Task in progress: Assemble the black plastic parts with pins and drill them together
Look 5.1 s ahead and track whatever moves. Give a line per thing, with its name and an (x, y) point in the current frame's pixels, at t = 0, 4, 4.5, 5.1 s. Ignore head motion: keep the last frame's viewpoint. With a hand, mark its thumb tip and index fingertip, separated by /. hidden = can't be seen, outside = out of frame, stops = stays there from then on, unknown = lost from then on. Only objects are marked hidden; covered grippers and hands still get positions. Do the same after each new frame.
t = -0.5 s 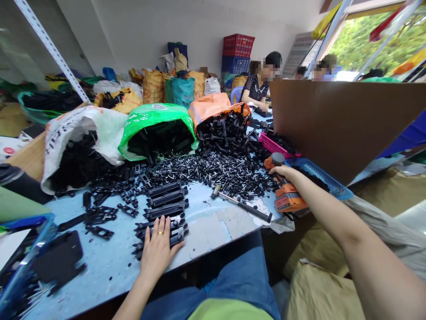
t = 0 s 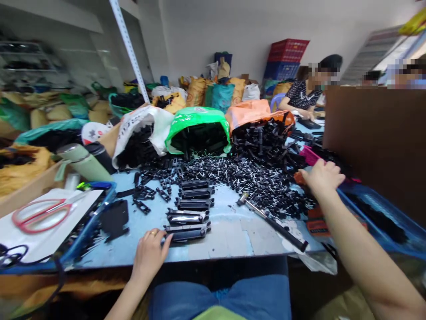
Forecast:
orange and grey cordless drill: (321, 203) hidden hidden (308, 193)
left hand: (173, 234)/(169, 232) (157, 148)/(150, 143) unknown

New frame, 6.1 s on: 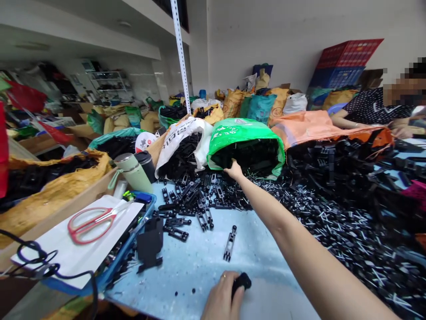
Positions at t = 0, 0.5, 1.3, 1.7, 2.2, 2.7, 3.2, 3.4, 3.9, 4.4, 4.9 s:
short black plastic link: (240, 283) (228, 277) (263, 281) (263, 281) (269, 275) (274, 273) (268, 309) (271, 312) outside (285, 312) (285, 312)
wide black plastic bar: hidden (271, 276) (291, 299) (290, 295) (276, 279) (279, 278) (267, 285) (273, 289) (271, 292) (255, 294) (254, 294)
long black plastic forked arm: hidden hidden hidden hidden hidden hidden hidden hidden (330, 278) outside outside
left hand: (240, 287)/(242, 280) (233, 283)/(234, 269) (273, 291)/(269, 266) (274, 292)/(270, 265) (275, 287)/(271, 262) (276, 281)/(278, 259) (260, 293)/(245, 271) (263, 291)/(260, 270) (278, 305)/(283, 292) outside/(295, 300) outside/(292, 307)
right hand: (225, 168)/(232, 159) (289, 287)/(282, 261) (299, 300)/(279, 265) (296, 291)/(277, 258) (290, 299)/(278, 263) (286, 297)/(287, 263) (288, 190)/(292, 187) (293, 182)/(303, 179) (344, 304)/(330, 285) outside outside

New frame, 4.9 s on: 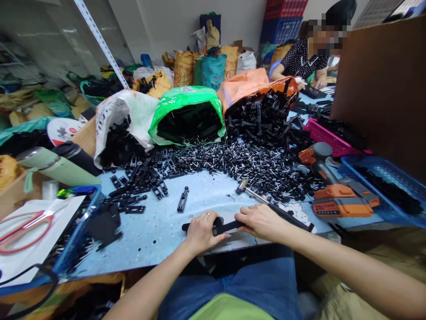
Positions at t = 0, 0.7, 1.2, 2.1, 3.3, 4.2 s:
short black plastic link: (217, 226) (206, 225) (206, 225) (207, 225) (223, 221) (227, 261)
wide black plastic bar: (201, 225) (212, 214) (212, 214) (212, 213) (212, 216) (236, 260)
long black plastic forked arm: (234, 225) (242, 219) (242, 219) (235, 219) (239, 218) (252, 256)
left hand: (230, 237)/(220, 221) (206, 184)/(209, 181) (190, 212)/(190, 211) (196, 216)/(197, 209) (230, 227)/(225, 213) (209, 245)/(228, 261)
right hand: (239, 228)/(242, 222) (235, 176)/(234, 173) (229, 206)/(229, 203) (227, 213)/(225, 209) (236, 225)/(228, 211) (252, 239)/(238, 249)

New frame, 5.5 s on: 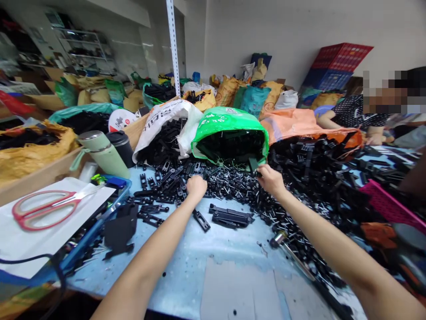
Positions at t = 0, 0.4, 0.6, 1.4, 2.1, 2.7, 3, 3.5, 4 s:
short black plastic link: (197, 172) (226, 263) (228, 261) (239, 261) (232, 259) (235, 300) (234, 307) (239, 289) (244, 273)
wide black plastic bar: (254, 165) (264, 269) (265, 270) (262, 277) (254, 282) (245, 271) (236, 276) (233, 275) (229, 274)
left hand: (205, 179)/(201, 180) (224, 269)/(223, 263) (226, 272)/(229, 255) (243, 275)/(245, 255) (241, 276)/(249, 253) (236, 276)/(244, 263) (247, 283)/(250, 262) (244, 279)/(254, 266) (244, 277)/(249, 263)
right hand: (259, 178)/(258, 174) (285, 279)/(274, 275) (289, 279)/(270, 267) (256, 279)/(246, 250) (275, 220)/(273, 205) (304, 188)/(308, 186) (329, 206)/(329, 200) (308, 189)/(303, 185) (281, 295)/(276, 280)

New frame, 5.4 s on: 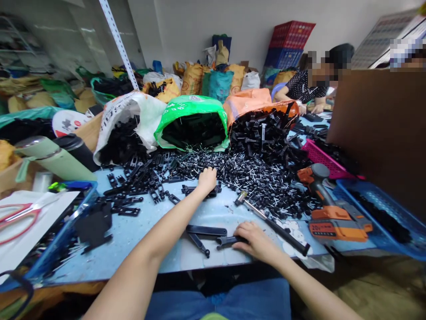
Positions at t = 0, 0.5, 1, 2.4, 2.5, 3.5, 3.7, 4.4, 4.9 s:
short black plastic link: (198, 244) (198, 244) (198, 244) (217, 265) (220, 279) (193, 202) stops
wide black plastic bar: (207, 231) (207, 231) (207, 230) (225, 269) (230, 281) (196, 197) stops
long black plastic forked arm: (236, 240) (240, 239) (240, 239) (240, 268) (249, 282) (197, 193) stops
short black plastic link: hidden hidden hidden hidden hidden hidden (135, 165) (192, 209) (206, 219)
left hand: (218, 177)/(218, 174) (193, 201)/(192, 200) (189, 226)/(190, 224) (215, 246)/(210, 252) (213, 257)/(216, 266) (157, 169)/(152, 161) (140, 166)/(137, 164) (193, 211)/(195, 201) (207, 223)/(208, 211)
right hand: (234, 245)/(236, 238) (232, 185)/(229, 185) (229, 222)/(229, 218) (244, 265)/(245, 260) (248, 269)/(242, 272) (212, 141)/(211, 140) (211, 141)/(211, 140) (232, 239)/(219, 235) (219, 211)/(211, 205)

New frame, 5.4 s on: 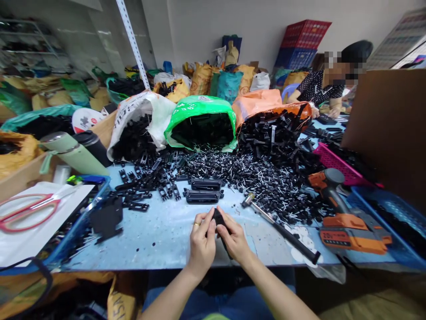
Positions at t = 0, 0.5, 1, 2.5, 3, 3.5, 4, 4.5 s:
short black plastic link: (212, 219) (211, 235) (210, 249) (219, 230) (206, 236) stops
wide black plastic bar: (222, 227) (218, 236) (208, 229) (203, 231) (212, 224) (212, 224) (212, 223) (211, 219)
long black plastic forked arm: hidden hidden hidden (238, 234) (239, 230) (245, 226) stops
left hand: (213, 221)/(215, 207) (213, 234)/(223, 217) (214, 233)/(218, 219) (231, 248)/(223, 228) (212, 173)/(207, 169) (203, 181)/(202, 181) (195, 217)/(194, 224) (196, 220)/(192, 215)
right hand: (219, 225)/(216, 206) (239, 181)/(237, 174) (251, 148)/(252, 146) (238, 236)/(239, 233) (242, 224)/(239, 217) (238, 171)/(237, 166) (241, 175)/(240, 174) (230, 186)/(227, 183)

